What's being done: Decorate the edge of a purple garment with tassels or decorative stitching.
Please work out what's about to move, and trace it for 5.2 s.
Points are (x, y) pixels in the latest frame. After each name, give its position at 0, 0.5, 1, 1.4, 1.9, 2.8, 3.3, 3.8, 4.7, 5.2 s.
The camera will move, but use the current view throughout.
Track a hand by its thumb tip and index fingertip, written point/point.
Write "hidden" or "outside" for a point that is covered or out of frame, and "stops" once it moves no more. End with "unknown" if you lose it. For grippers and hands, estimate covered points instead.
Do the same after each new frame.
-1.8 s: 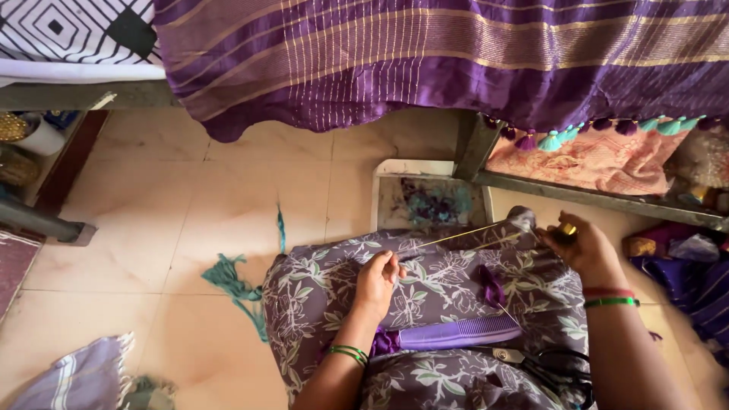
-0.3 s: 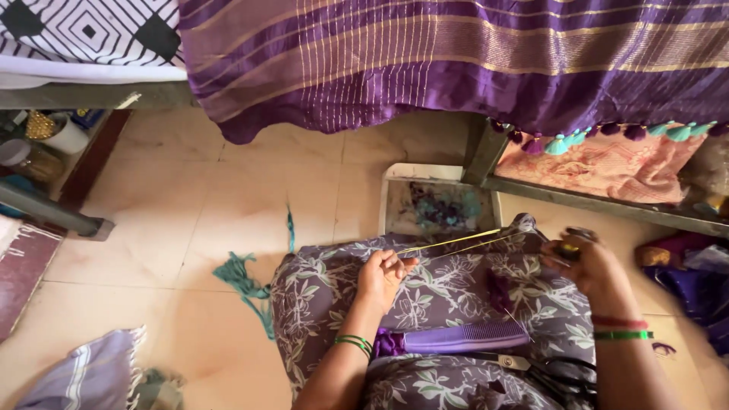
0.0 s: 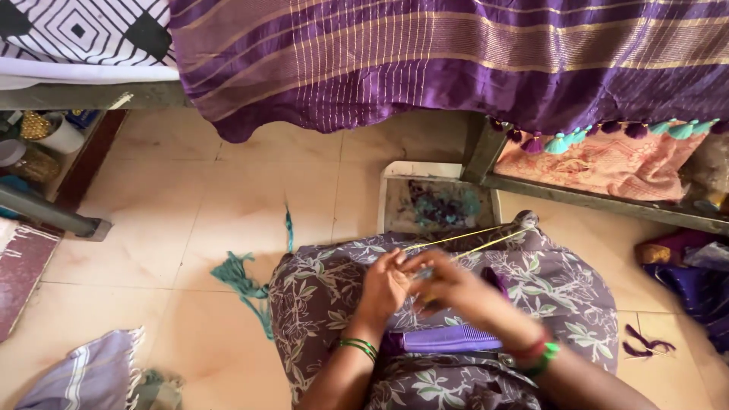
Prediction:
small spool of gold thread: (431, 298) (511, 210) (551, 247) (383, 279) (556, 199) (531, 237) (380, 262) (571, 208) (402, 247) (563, 207)
looped bundle of gold thread: (467, 243) (465, 243) (458, 246) (472, 236) (474, 236) (465, 233) (467, 241) (469, 233) (485, 240) (467, 236)
left hand: (394, 249)/(398, 262) (396, 252)/(399, 272) (388, 248)/(392, 261) (395, 244)/(411, 246) (397, 242)/(398, 259) (391, 237)/(394, 250) (403, 240)/(419, 250) (390, 231)/(390, 246) (403, 239)/(416, 246) (390, 234)/(390, 248)
right hand: (422, 286)/(411, 268) (518, 199)/(506, 197) (553, 230)/(553, 225) (381, 267)/(371, 259) (562, 179)/(555, 181) (519, 243)/(533, 228) (373, 272)/(370, 257) (574, 190)/(575, 189) (398, 244)/(388, 225) (565, 190)/(561, 191)

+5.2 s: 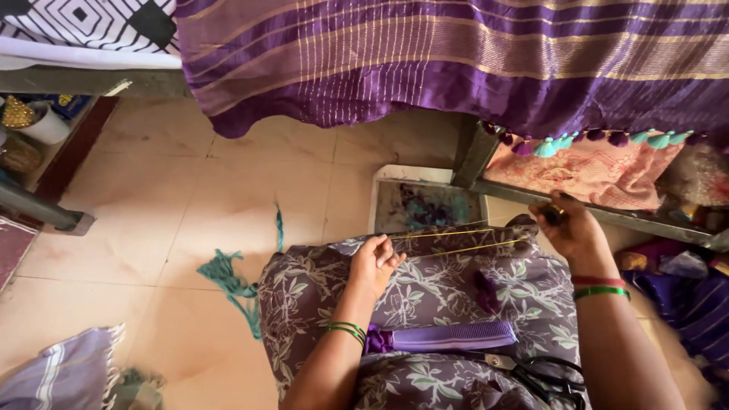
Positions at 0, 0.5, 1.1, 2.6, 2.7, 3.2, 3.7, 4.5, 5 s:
small spool of gold thread: (551, 214) (522, 229) (472, 210) (518, 215) (547, 220) (553, 216) (466, 248) (540, 218) (542, 231)
looped bundle of gold thread: (458, 240) (448, 239) (448, 245) (451, 242) (455, 243) (456, 240) (434, 237) (454, 246) (453, 242)
left hand: (383, 236)/(383, 250) (381, 235)/(383, 246) (409, 241)/(415, 258) (384, 236)/(389, 251) (379, 238)/(383, 249) (379, 236)/(383, 247) (375, 235)/(381, 242) (386, 245)/(375, 263) (381, 242)/(377, 258)
right hand: (553, 198)/(549, 198) (525, 217)/(517, 212) (477, 194)/(463, 196) (515, 201)/(505, 198) (543, 206)/(538, 204) (562, 203)/(563, 201) (472, 240)/(468, 226) (544, 202)/(543, 198) (544, 219)/(546, 214)

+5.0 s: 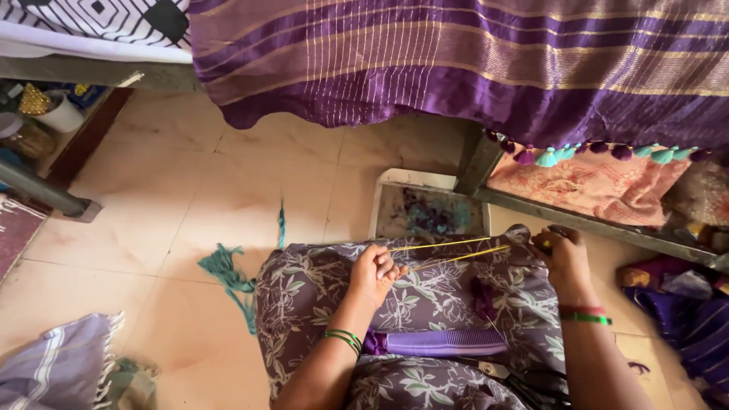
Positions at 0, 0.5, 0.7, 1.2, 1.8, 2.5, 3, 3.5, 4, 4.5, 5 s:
small spool of gold thread: (543, 243) (403, 274) (416, 252) (552, 237) (406, 274) (553, 243) (552, 242) (434, 275) (530, 221) (516, 264) (475, 260)
looped bundle of gold thread: (453, 249) (460, 243) (497, 248) (457, 247) (470, 242) (457, 248) (457, 250) (469, 242) (459, 247) stops
left hand: (382, 246)/(377, 262) (394, 235)/(406, 243) (407, 249)/(421, 247) (383, 240)/(382, 256) (406, 222)/(416, 234) (386, 241)/(385, 258) (388, 241)/(386, 256) (400, 231)/(410, 239) (394, 234)/(395, 250) (390, 239)/(395, 250) (436, 264)/(448, 272)
right hand: (545, 230)/(548, 226) (395, 276)/(384, 256) (403, 258)/(388, 237) (561, 220)/(558, 220) (405, 261)/(390, 252) (560, 227)/(553, 225) (558, 227)/(554, 225) (426, 264)/(417, 251) (523, 203)/(516, 202) (518, 257)/(515, 249) (473, 247)/(454, 232)

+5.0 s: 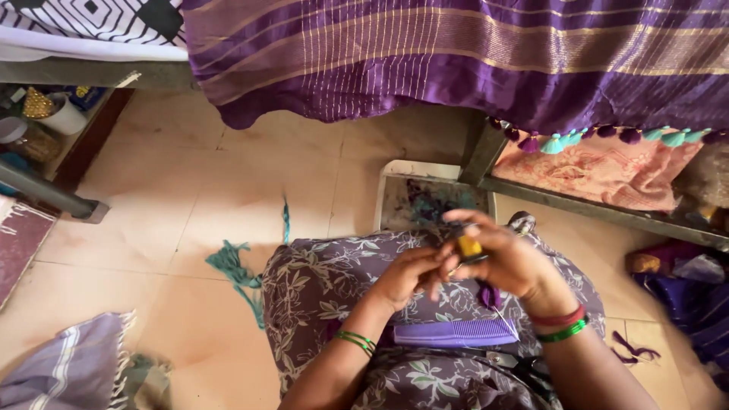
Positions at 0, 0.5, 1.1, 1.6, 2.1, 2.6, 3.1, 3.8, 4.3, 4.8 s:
small spool of gold thread: (468, 246) (554, 229) (546, 229) (414, 295) (467, 258) (570, 272) (601, 352) (610, 362) stops
looped bundle of gold thread: (456, 238) (458, 238) (455, 237) (475, 244) (496, 233) (448, 244) (449, 229) (464, 250) (468, 246) (473, 241)
left hand: (434, 253)/(446, 261) (383, 234)/(388, 246) (382, 235)/(386, 248) (417, 239)/(422, 251) (436, 273)/(429, 272) (398, 237)/(391, 248) (387, 222)/(390, 235) (430, 238)/(437, 246) (470, 274)/(477, 253) (478, 278)/(477, 275)
right hand: (470, 234)/(451, 220) (560, 213)/(555, 213) (548, 218)/(553, 211) (408, 305)/(395, 287) (456, 234)/(450, 238) (550, 267)/(547, 252) (601, 345)/(613, 343) (453, 247)/(452, 243) (473, 268)/(457, 256) (570, 262)/(558, 260)

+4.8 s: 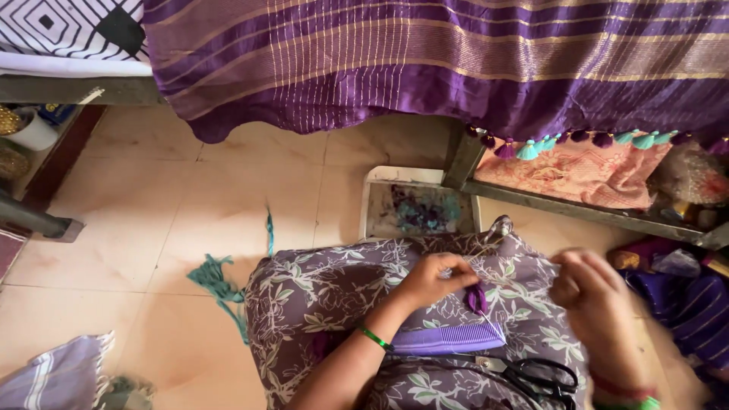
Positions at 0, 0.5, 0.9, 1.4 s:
black-handled scissors: (510, 369) (518, 367) (573, 388) (486, 308)
left hand: (474, 282)/(473, 279) (451, 240)/(452, 246) (441, 230)/(445, 235) (418, 216)/(421, 219)
right hand: (566, 263)/(554, 261) (558, 404)/(545, 372) outside/(583, 388) (490, 339)/(484, 334)

